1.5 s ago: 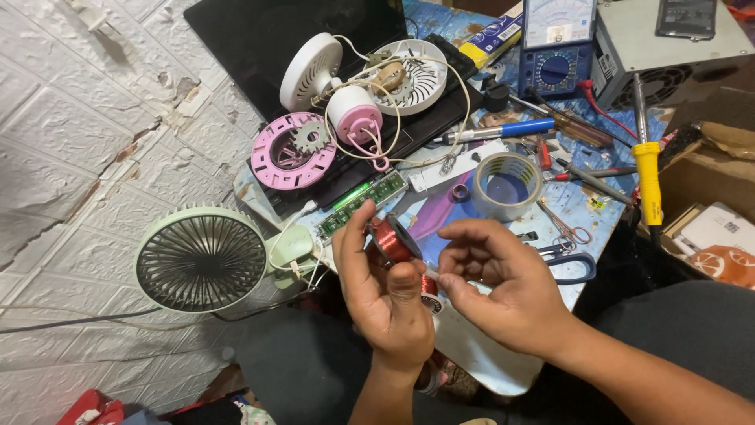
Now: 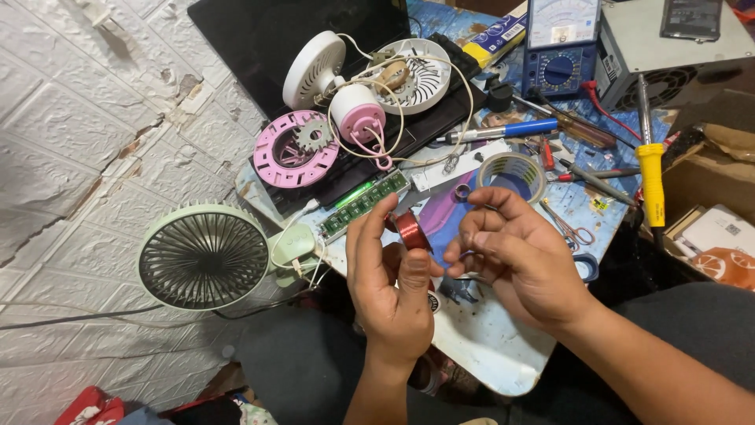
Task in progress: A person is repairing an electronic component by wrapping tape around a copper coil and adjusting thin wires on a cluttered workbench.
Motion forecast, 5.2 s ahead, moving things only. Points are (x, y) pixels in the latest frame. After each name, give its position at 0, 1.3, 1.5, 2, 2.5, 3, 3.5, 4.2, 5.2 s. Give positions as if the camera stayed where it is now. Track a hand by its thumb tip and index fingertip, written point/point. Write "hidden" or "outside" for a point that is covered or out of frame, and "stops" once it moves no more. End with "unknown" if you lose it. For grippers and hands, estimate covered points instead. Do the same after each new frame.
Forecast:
black bobbin with copper coil: (409, 233) (383, 226) (365, 223) (372, 209) (403, 199) (404, 191) (350, 162) (318, 200) (442, 229)
small white spool of copper wire: (431, 300) (415, 282) (405, 279) (414, 258) (425, 238) (419, 240) stops
left hand: (413, 252)/(396, 200) (371, 244)/(373, 196) (329, 240)/(354, 190) (347, 221)/(359, 191) (389, 206)/(391, 186) (398, 195)/(403, 176) (330, 182)/(335, 144) (276, 208)/(333, 174) (426, 237)/(450, 200)
right hand: (475, 237)/(471, 203) (467, 239)/(457, 246) (449, 280)/(437, 272) (453, 275)/(449, 282) (464, 257)/(462, 271) (486, 229)/(476, 237) (492, 228)/(478, 244) (497, 205)/(481, 191) (479, 225)/(460, 225)

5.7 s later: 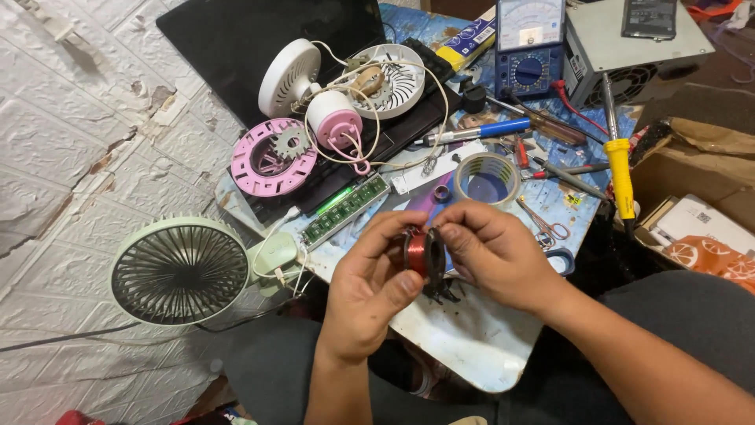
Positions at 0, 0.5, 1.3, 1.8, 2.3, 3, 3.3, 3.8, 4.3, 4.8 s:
black bobbin with copper coil: (423, 255) (384, 207) (414, 273) (386, 210) (445, 263) (391, 183) (388, 175) (401, 188) (422, 213) (418, 232)
left hand: (417, 276)/(421, 220) (396, 229)/(368, 175) (413, 304)/(414, 232) (402, 230)/(371, 179) (446, 287)/(440, 215) (408, 199)/(368, 155) (402, 190)/(371, 147) (415, 206)/(399, 159) (427, 236)/(420, 184) (424, 267)/(411, 195)
right hand: (444, 230)/(434, 238) (438, 268)/(424, 275) (443, 232)/(433, 242) (446, 258)/(433, 262) (447, 216)/(435, 219) (428, 217)/(416, 216) (413, 199)/(401, 202) (401, 173)/(394, 177) (421, 175)/(413, 182) (419, 182)/(416, 193)

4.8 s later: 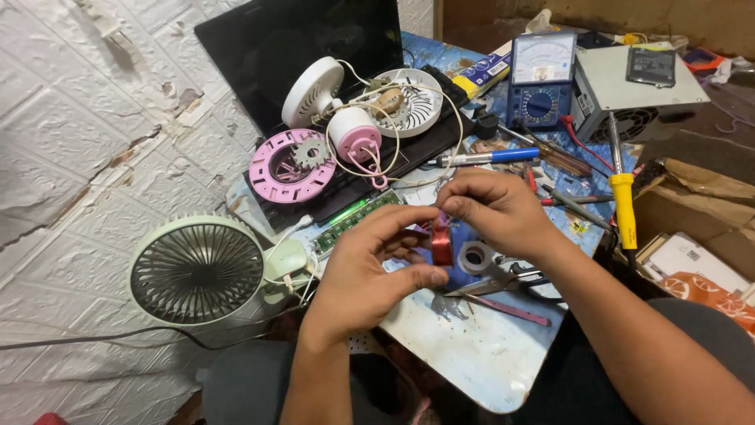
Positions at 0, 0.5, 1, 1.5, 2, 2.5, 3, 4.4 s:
black bobbin with copper coil: (442, 244) (396, 206) (418, 232) (435, 261) (398, 215) (420, 224) (436, 259) (382, 225)
left hand: (448, 278)/(437, 209) (412, 231)/(377, 182) (426, 255)/(408, 202) (438, 266)/(433, 233) (407, 232)/(382, 192) (427, 246)/(405, 194) (438, 280)/(427, 210) (358, 233)/(388, 188)
right hand: (442, 198)/(438, 208) (418, 252)/(404, 252) (436, 226)/(425, 226) (448, 204)/(439, 202) (408, 259)/(399, 261) (438, 236)/(430, 241) (446, 216)/(438, 220) (448, 224)/(442, 225)

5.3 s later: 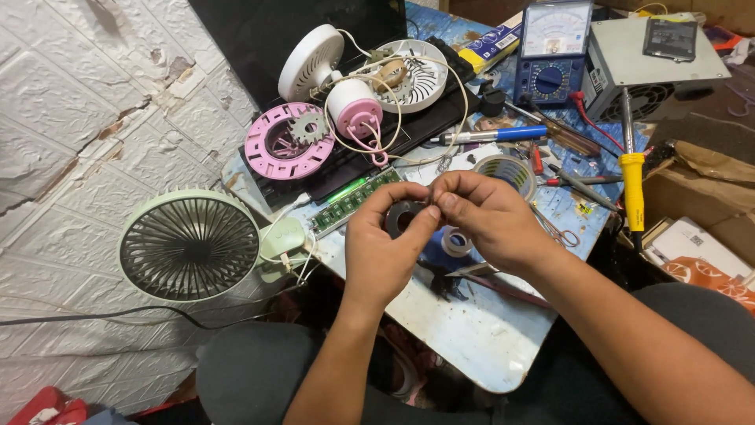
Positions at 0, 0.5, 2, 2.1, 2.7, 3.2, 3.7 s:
black bobbin with copper coil: (405, 220) (408, 217) (409, 228) (409, 229) (413, 232) (414, 234) (416, 240)
left hand: (430, 210)/(423, 193) (434, 205)/(430, 191) (432, 212)/(442, 216) (433, 215)/(442, 221) (440, 222)/(447, 221) (442, 217)/(451, 214) (430, 214)/(445, 223)
right hand: (442, 195)/(434, 200) (443, 189)/(438, 192) (450, 189)/(444, 187) (455, 189)/(445, 185) (447, 204)/(443, 202) (448, 196)/(443, 197) (454, 201)/(446, 195)

